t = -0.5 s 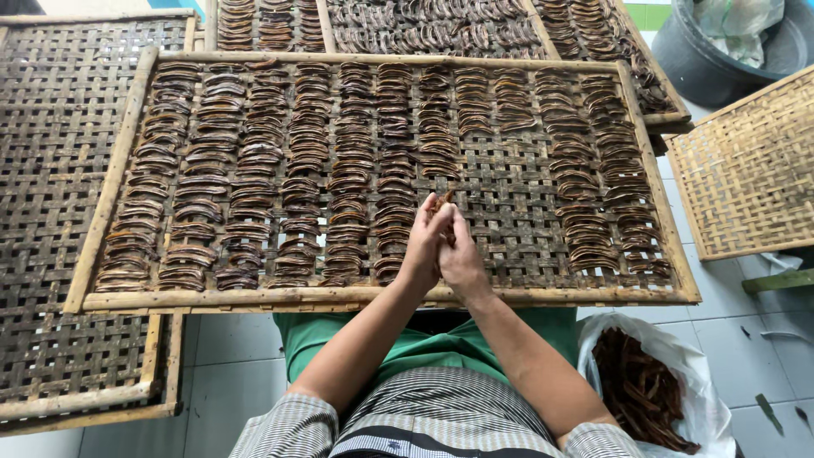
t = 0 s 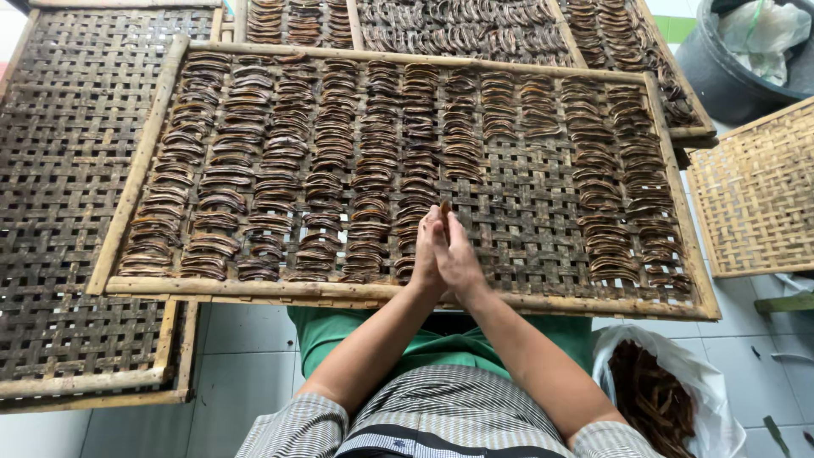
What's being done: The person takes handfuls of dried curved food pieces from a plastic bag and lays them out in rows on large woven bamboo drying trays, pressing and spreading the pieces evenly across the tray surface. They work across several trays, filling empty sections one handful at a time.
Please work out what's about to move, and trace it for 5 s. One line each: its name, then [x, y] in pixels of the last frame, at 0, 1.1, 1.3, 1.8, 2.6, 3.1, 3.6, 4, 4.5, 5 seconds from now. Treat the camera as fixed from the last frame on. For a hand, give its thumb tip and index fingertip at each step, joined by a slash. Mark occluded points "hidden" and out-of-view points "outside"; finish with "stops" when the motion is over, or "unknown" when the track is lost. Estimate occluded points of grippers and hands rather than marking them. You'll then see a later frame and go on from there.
bunch of dried brown curved slices: [444, 216] [444, 231] [442, 231] [601, 294] hidden hidden hidden hidden hidden hidden
left hand: [428, 206]/[447, 208] [432, 216]/[454, 211] [437, 213]/[456, 208] [575, 258]/[615, 281] [599, 413]/[616, 413] [574, 270]/[590, 219] [459, 218]/[450, 181] [529, 253]/[572, 301] [415, 232]/[414, 223] [403, 182]/[405, 175]
right hand: [439, 228]/[452, 214] [470, 208]/[470, 195] [445, 226]/[450, 195] [597, 314]/[614, 271] [622, 411]/[617, 397] [712, 303]/[636, 251] [626, 258]/[541, 219] [719, 229]/[658, 195] unknown

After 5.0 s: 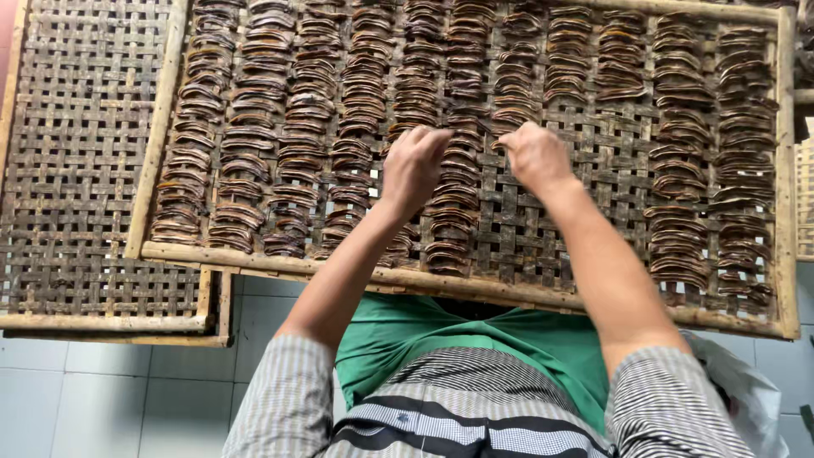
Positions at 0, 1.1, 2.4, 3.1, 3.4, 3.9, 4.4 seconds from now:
small stack of dried brown slices: [507, 135] [497, 124] [472, 180] [452, 242] [378, 229] [369, 259] [372, 264]
dried brown curved slice: hidden hidden [461, 137] [461, 137] [461, 137] [451, 140] [470, 124]
left hand: [445, 145]/[448, 136] [477, 107]/[475, 88] [479, 185]/[475, 169] [443, 238]/[441, 234] [394, 230]/[394, 225] [377, 252]/[393, 240] [372, 250]/[380, 234]
right hand: [506, 141]/[501, 143] [519, 117]/[503, 104] [484, 188]/[481, 181] [468, 243]/[464, 233] [480, 153]/[477, 144] [465, 139]/[453, 130] [478, 130]/[477, 120]

